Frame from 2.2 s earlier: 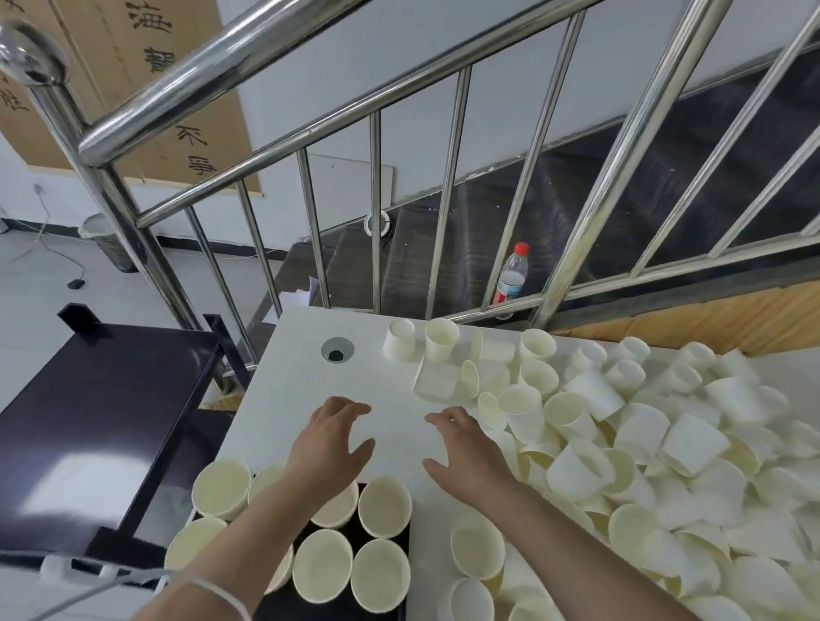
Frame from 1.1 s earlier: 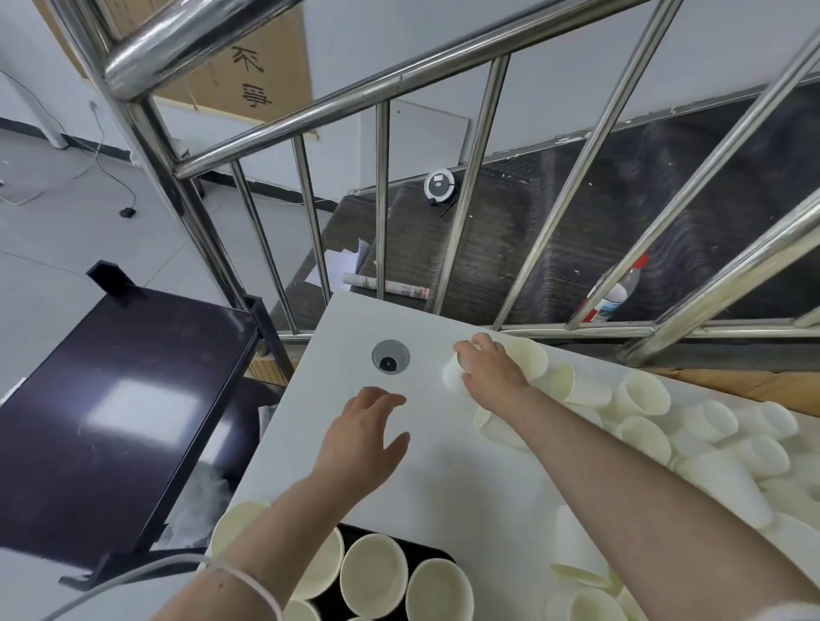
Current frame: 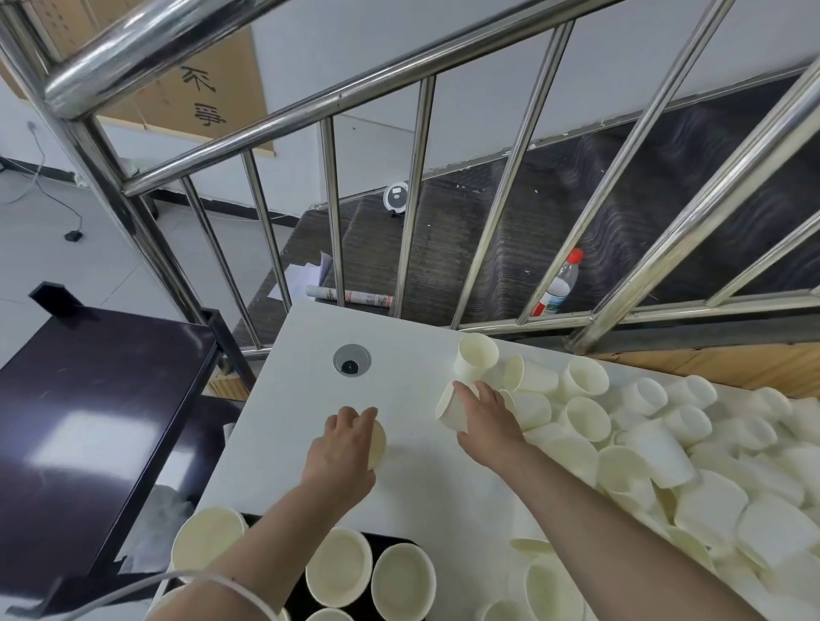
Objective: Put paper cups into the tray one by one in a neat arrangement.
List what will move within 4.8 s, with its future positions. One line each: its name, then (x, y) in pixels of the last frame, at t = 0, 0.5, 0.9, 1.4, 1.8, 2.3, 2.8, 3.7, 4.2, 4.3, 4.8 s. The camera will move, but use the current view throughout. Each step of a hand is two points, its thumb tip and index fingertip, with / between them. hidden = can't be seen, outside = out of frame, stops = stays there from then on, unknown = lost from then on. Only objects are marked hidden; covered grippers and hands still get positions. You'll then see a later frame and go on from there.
white paper cup: (369, 443) (375, 446) (374, 440) (329, 527) (348, 564) (350, 571) (348, 573) (340, 562) stops
white paper cup: (457, 406) (444, 429) (453, 429) (441, 532) (422, 590) (402, 594) (400, 590) (410, 595) stops
white paper cup: (570, 460) (570, 460) (570, 460) (570, 460) (570, 460) (570, 460) (570, 460) (570, 460) (554, 452) (545, 457) (524, 503)
left hand: (368, 462)/(373, 404) (373, 465)/(378, 410) (377, 465)/(375, 398) (356, 551)/(324, 465) (364, 595)/(349, 498) (367, 603)/(365, 509) (354, 588)/(362, 516) (482, 513)/(479, 460) (497, 504)/(491, 446) (504, 510)/(493, 441) (535, 550)/(514, 472)
right hand: (468, 428)/(457, 381) (448, 436)/(438, 412) (437, 455)/(440, 394) (424, 567)/(419, 481) (411, 620)/(398, 529) outside/(394, 530) (398, 612)/(404, 542) (545, 479)/(571, 428) (553, 469)/(558, 420) (539, 477)/(550, 422) (521, 530)/(535, 456)

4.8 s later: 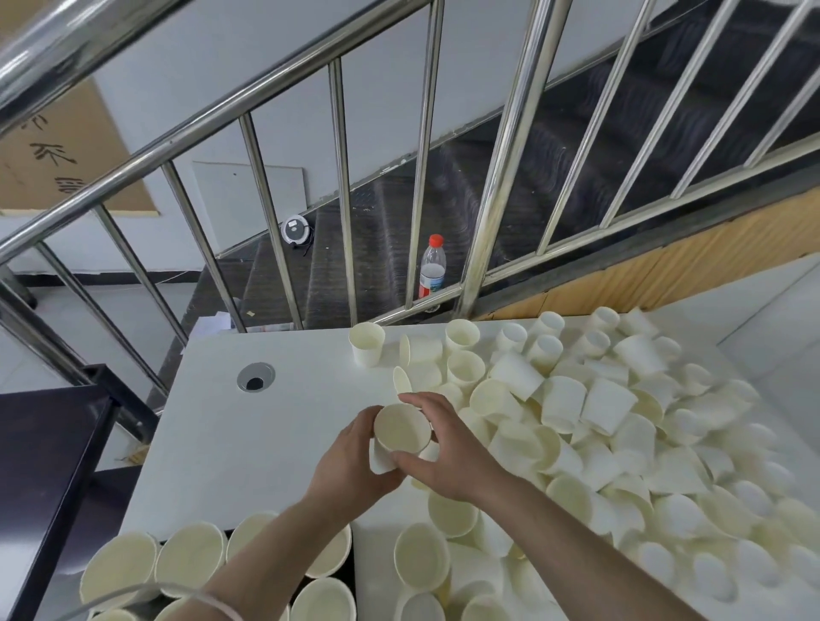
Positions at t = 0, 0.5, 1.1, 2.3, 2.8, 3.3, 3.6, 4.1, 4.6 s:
white paper cup: (401, 435) (407, 456) (406, 467) (257, 604) (270, 611) (271, 615) (272, 613) outside outside
white paper cup: (516, 448) (508, 443) (506, 445) (321, 597) (323, 603) (322, 617) stops
left hand: (408, 464)/(389, 414) (423, 490)/(402, 424) (421, 498)/(400, 431) outside/(246, 563) outside/(263, 559) outside/(268, 567) outside/(269, 571) (307, 562)/(306, 508) (329, 480)/(320, 441)
right hand: (393, 452)/(398, 393) (489, 450)/(507, 402) (502, 456)/(509, 402) outside/(297, 561) outside/(305, 557) outside/(308, 570) outside/(305, 572) (353, 553)/(356, 500) (388, 450)/(391, 414)

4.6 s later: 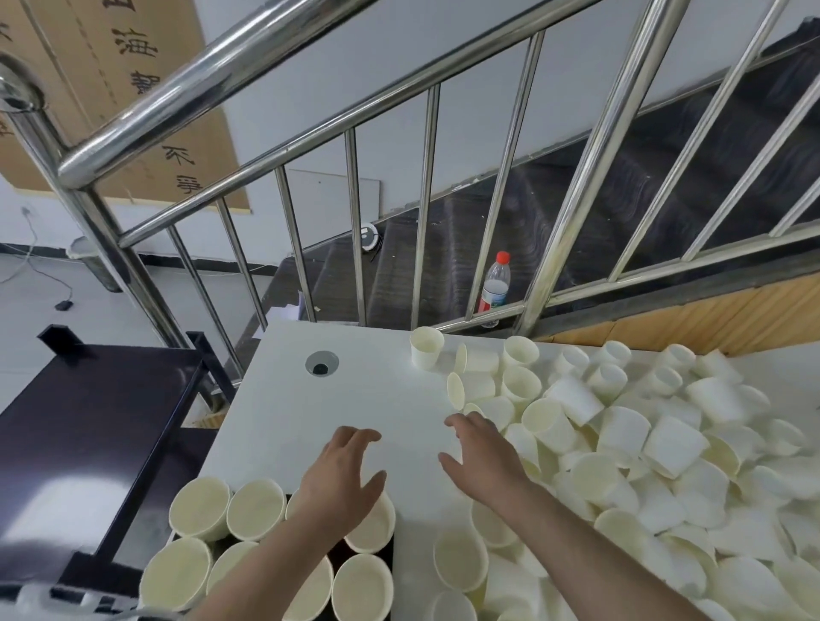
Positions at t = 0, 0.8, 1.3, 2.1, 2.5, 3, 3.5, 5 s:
white paper cup: (425, 347) (426, 346) (379, 396) (370, 429) (373, 425) (372, 430) (375, 426) (156, 554)
white paper cup: (470, 389) (470, 389) (470, 389) (462, 390) (452, 389) (424, 432) (423, 434) (230, 566)
left hand: (384, 461)/(379, 425) (364, 402)/(357, 374) (380, 418)/(358, 367) (375, 438)/(373, 389) (378, 434)/(376, 386) (376, 440)/(377, 392) (379, 435)/(379, 390) (161, 577)/(157, 499)
right hand: (439, 446)/(445, 413) (427, 365)/(432, 347) (408, 399)/(393, 384) (458, 380)/(472, 379) (467, 373)/(468, 380) (436, 408)/(435, 412) (418, 446)/(408, 402) (215, 598)/(206, 516)

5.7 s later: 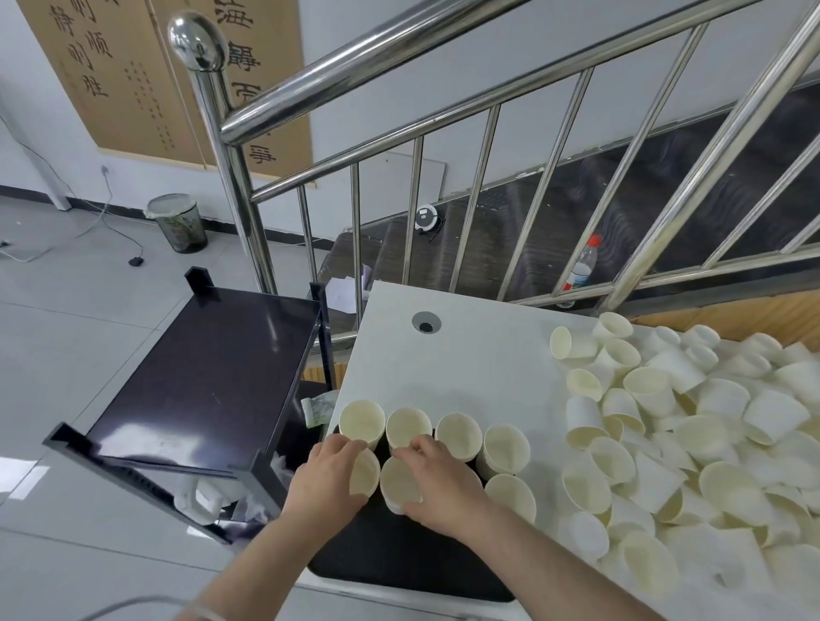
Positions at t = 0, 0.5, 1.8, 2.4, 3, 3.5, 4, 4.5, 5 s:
white paper cup: (401, 483) (404, 480) (379, 482) stops
white paper cup: (571, 488) (571, 488) (571, 488) (587, 495) (581, 465) (528, 409) (470, 422) (463, 435) (461, 436)
white paper cup: hidden hidden (599, 461) (607, 458) (608, 450) (570, 410) (516, 426) (500, 447) (495, 450)
left hand: (369, 487)/(368, 433) (394, 467)/(390, 424) (592, 464)/(584, 427) (626, 502)/(594, 449) (611, 474)/(597, 428) (567, 416)/(532, 368) (502, 431)/(474, 384) (486, 448)/(472, 395) (472, 447)/(464, 401)
right hand: (409, 501)/(394, 445) (417, 496)/(408, 442) (621, 470)/(592, 435) (620, 471)/(600, 423) (618, 465)/(604, 416) (580, 428)/(570, 374) (527, 444)/(511, 389) (512, 461)/(499, 405) (508, 460)/(497, 412)

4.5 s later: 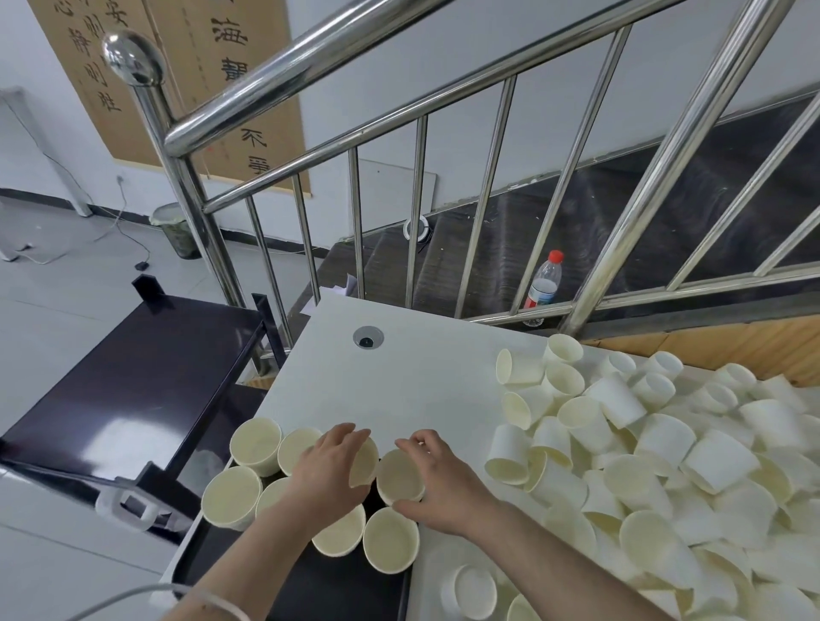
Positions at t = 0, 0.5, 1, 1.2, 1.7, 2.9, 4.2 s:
white paper cup: hidden hidden hidden (493, 542) (493, 542) (478, 511) (472, 509)
white paper cup: hidden hidden hidden hidden (560, 529) (546, 533) (525, 506)
left hand: (373, 478)/(370, 419) (363, 476)/(366, 425) (444, 467)/(450, 424) (477, 491)/(484, 446) (488, 534)/(496, 485) (484, 523)/(492, 473) (478, 520)/(494, 471)
right hand: (394, 495)/(395, 431) (396, 493)/(398, 439) (474, 490)/(479, 438) (519, 515)/(527, 464) (555, 543)/(547, 490) (504, 535)/(526, 512) (540, 503)/(542, 482)

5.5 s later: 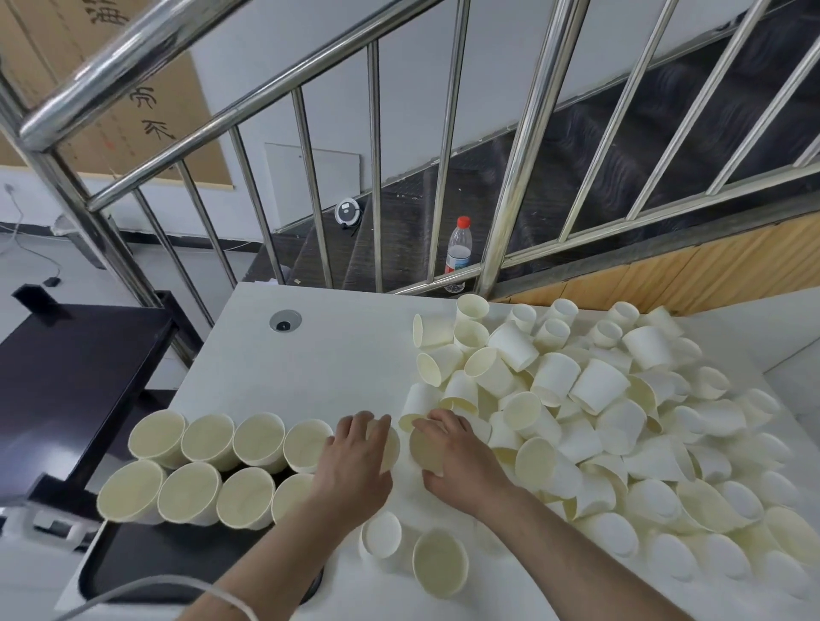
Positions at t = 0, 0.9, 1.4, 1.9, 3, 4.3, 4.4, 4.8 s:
white paper cup: (383, 451) (234, 497) (241, 500) stops
white paper cup: (429, 448) (293, 493) (291, 503) stops
white paper cup: (381, 538) hidden hidden hidden (387, 520) (408, 481) (406, 479) (397, 481)
left hand: (386, 465)/(388, 409) (237, 537)/(244, 465) (249, 517)/(259, 454) (257, 522)/(265, 464) (393, 524)/(403, 473) (407, 499)/(408, 449) (401, 501)/(400, 449) (396, 499)/(404, 436)
right hand: (428, 464)/(413, 414) (279, 519)/(275, 453) (280, 525)/(283, 459) (289, 523)/(292, 460) (431, 497)/(427, 465) (421, 497)/(401, 497) (418, 497)/(399, 494) (415, 490)/(394, 483)

